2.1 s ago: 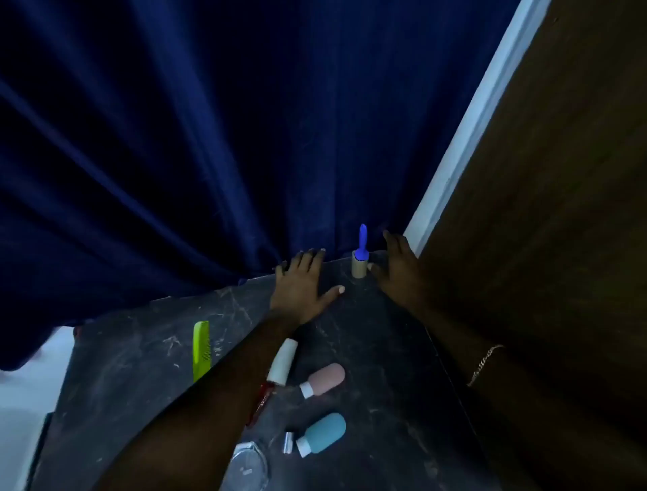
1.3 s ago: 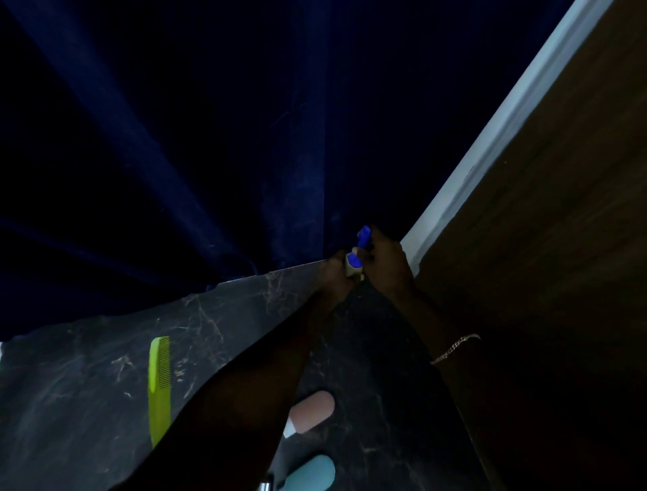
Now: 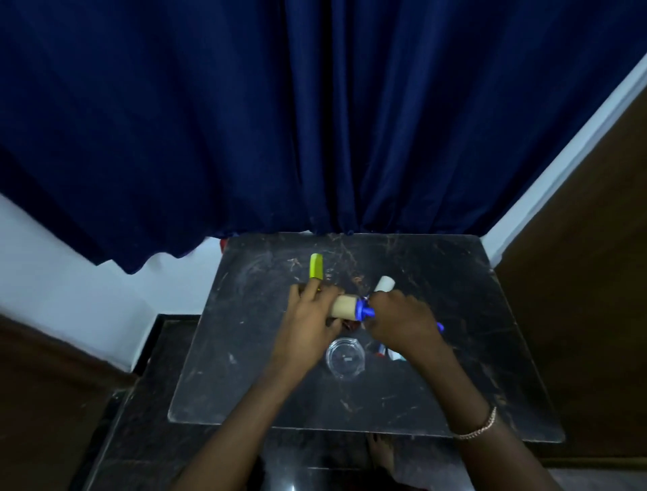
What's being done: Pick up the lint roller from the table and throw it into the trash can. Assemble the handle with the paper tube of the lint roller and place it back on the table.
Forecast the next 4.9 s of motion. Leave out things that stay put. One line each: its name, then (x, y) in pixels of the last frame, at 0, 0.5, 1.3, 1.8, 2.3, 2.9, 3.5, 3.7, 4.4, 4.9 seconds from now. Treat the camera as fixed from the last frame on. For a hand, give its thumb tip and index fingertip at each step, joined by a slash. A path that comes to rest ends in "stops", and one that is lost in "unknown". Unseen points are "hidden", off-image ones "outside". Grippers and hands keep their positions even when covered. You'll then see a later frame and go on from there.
blue lint roller handle: (372, 313) (312, 333) (185, 426) outside (200, 481) (203, 487) outside (229, 483) (398, 382) (452, 317)
empty brown cardboard tube: (342, 307) (244, 327) outside outside outside outside outside outside outside hidden
left hand: (336, 323)/(341, 291) (231, 351)/(227, 323) outside outside outside outside outside outside (364, 412)/(341, 356) (403, 316)/(386, 284)
right hand: (367, 319)/(372, 309) (321, 343)/(332, 335) (182, 462)/(213, 441) outside outside outside outside outside (384, 403)/(394, 415) (440, 332)/(452, 345)

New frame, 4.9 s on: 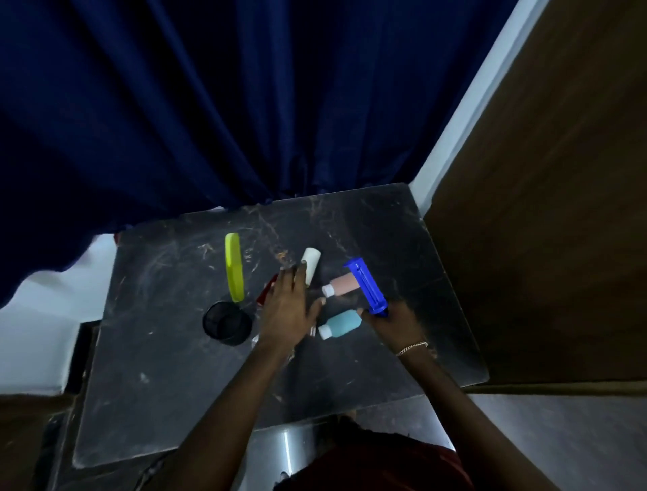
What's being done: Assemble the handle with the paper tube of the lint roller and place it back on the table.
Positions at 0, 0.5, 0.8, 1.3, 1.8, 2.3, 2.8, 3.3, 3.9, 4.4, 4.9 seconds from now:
blue lint roller handle: (371, 293) (381, 284) (387, 285) (395, 272) (361, 290) (352, 301) (349, 296) (360, 270) (390, 209) (394, 211) (362, 234)
white lint paper roll: (309, 264) (311, 258) (310, 259) (326, 252) (305, 280) (325, 298) (323, 292) (329, 258) (375, 196) (382, 197) (344, 224)
left hand: (321, 299)/(300, 265) (318, 261)/(299, 252) (317, 264)/(300, 260) (329, 263)/(317, 244) (297, 295)/(300, 260) (307, 314)/(319, 278) (308, 305)/(319, 272) (314, 269)/(333, 231) (314, 252)/(315, 215) (309, 250)/(305, 221) (296, 254)/(292, 226)
right hand: (360, 312)/(373, 322) (376, 302)/(382, 306) (379, 301)/(391, 304) (383, 292)/(392, 298) (364, 310)/(365, 282) (335, 323)/(334, 293) (347, 300)/(362, 314) (362, 265)/(363, 281) (398, 215)/(397, 221) (396, 216)/(397, 220) (365, 237)/(370, 240)

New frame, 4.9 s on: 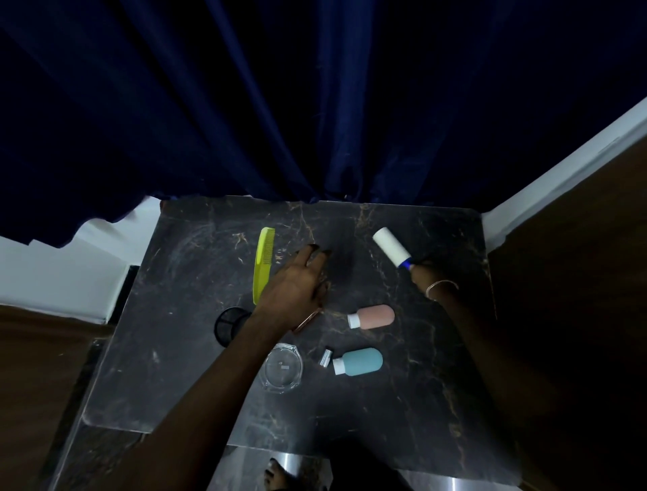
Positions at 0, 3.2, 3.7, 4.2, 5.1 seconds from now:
blue lint roller handle: (408, 265) (400, 267) (422, 249) (412, 251) (416, 243)
white lint paper roll: (390, 246) (382, 250) (405, 231) (398, 232) (400, 226)
left hand: (323, 283)/(327, 249) (342, 301)/(326, 261) (336, 307)/(323, 268) (333, 312)/(322, 276) (346, 315)/(337, 279)
right hand: (411, 271)/(416, 274) (408, 273)/(411, 278) (432, 256)/(435, 262) (421, 254)/(426, 258) (421, 246)/(426, 253)

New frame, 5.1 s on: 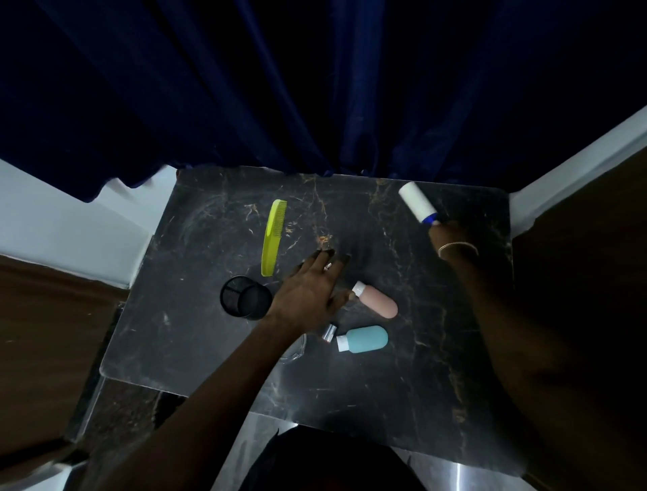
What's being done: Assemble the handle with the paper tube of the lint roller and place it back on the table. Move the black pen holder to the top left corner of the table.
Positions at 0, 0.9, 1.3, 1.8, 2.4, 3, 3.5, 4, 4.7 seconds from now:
blue lint roller handle: (432, 220) (394, 228) (455, 178) (469, 171) stops
white lint paper roll: (417, 201) (383, 225) (431, 204) (449, 196) (449, 197) stops
left hand: (350, 289)/(345, 252) (374, 238)/(383, 208) (438, 215)/(433, 194) (455, 205)/(451, 190) (450, 212)/(442, 185) (400, 191)/(399, 156) (323, 230)/(316, 184) (242, 325)/(218, 278) (236, 329)/(216, 279)
right hand: (437, 224)/(443, 232) (401, 227)/(407, 233) (457, 173)/(462, 160) (477, 164)/(476, 151) (474, 167)/(470, 154) (465, 168)/(487, 127) (378, 205)/(399, 153) (282, 290)/(287, 243) (246, 321)/(253, 282)

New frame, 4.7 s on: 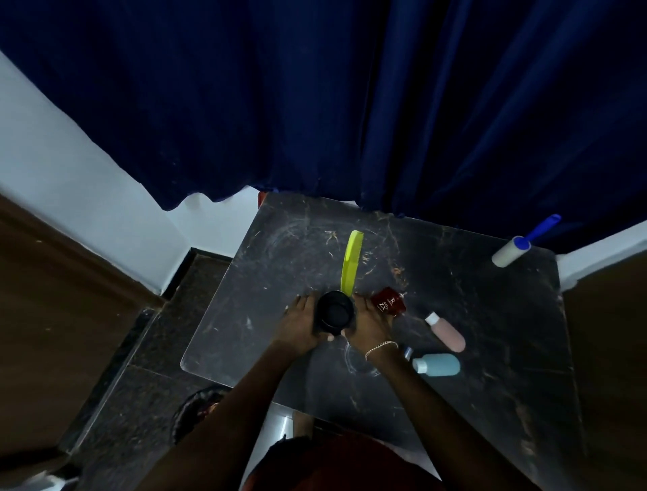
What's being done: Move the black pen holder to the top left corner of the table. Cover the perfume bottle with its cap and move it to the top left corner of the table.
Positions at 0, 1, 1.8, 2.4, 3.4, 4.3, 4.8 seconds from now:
black mesh pen holder: (334, 313) (362, 307) (385, 307) (270, 240) (283, 205) stops
left hand: (335, 338)/(315, 291) (366, 337)/(363, 277) (395, 347)/(380, 271) (288, 275)/(252, 206) (286, 221)/(273, 191) (277, 223)/(260, 195) (312, 296)/(308, 262)
right hand: (346, 331)/(352, 297) (360, 335)/(382, 293) (396, 346)/(417, 286) (284, 270)/(298, 210) (294, 219)/(297, 197) (300, 224)/(311, 198) (321, 298)/(336, 268)

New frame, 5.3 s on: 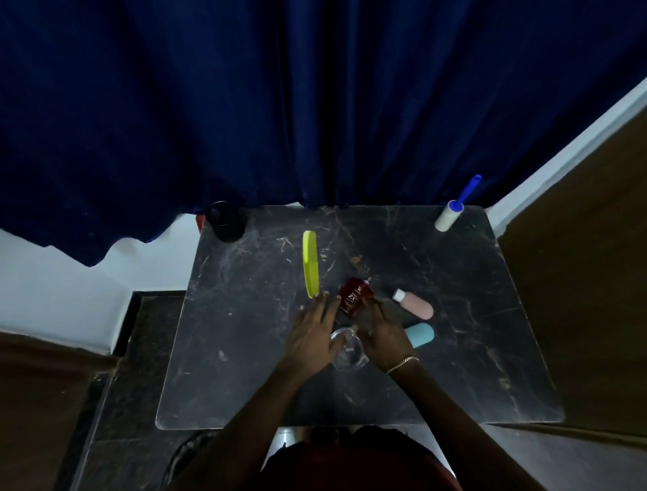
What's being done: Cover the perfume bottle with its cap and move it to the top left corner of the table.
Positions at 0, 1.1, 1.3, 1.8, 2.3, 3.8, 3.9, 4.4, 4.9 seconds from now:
red perfume bottle: (354, 297) (361, 288) (353, 282) (350, 319) (379, 332) (276, 301) (276, 291) (272, 228) (270, 221)
silver perfume cap: hidden (388, 331) (387, 324) (385, 303) (393, 285) (283, 274) (282, 264) (273, 212) (269, 207)
left hand: (347, 332)/(335, 294) (373, 297)/(354, 273) (370, 296)/(342, 265) (378, 336)/(347, 298) (415, 354)/(374, 301) (277, 321)/(264, 284) (273, 312)/(263, 277) (268, 258)/(254, 227) (264, 250)/(251, 221)
right hand: (360, 331)/(366, 308) (381, 339)/(381, 320) (382, 341)/(378, 322) (386, 303)/(385, 292) (396, 300)/(389, 271) (273, 311)/(279, 292) (273, 298)/(279, 282) (271, 236)/(274, 219) (268, 227)/(270, 211)

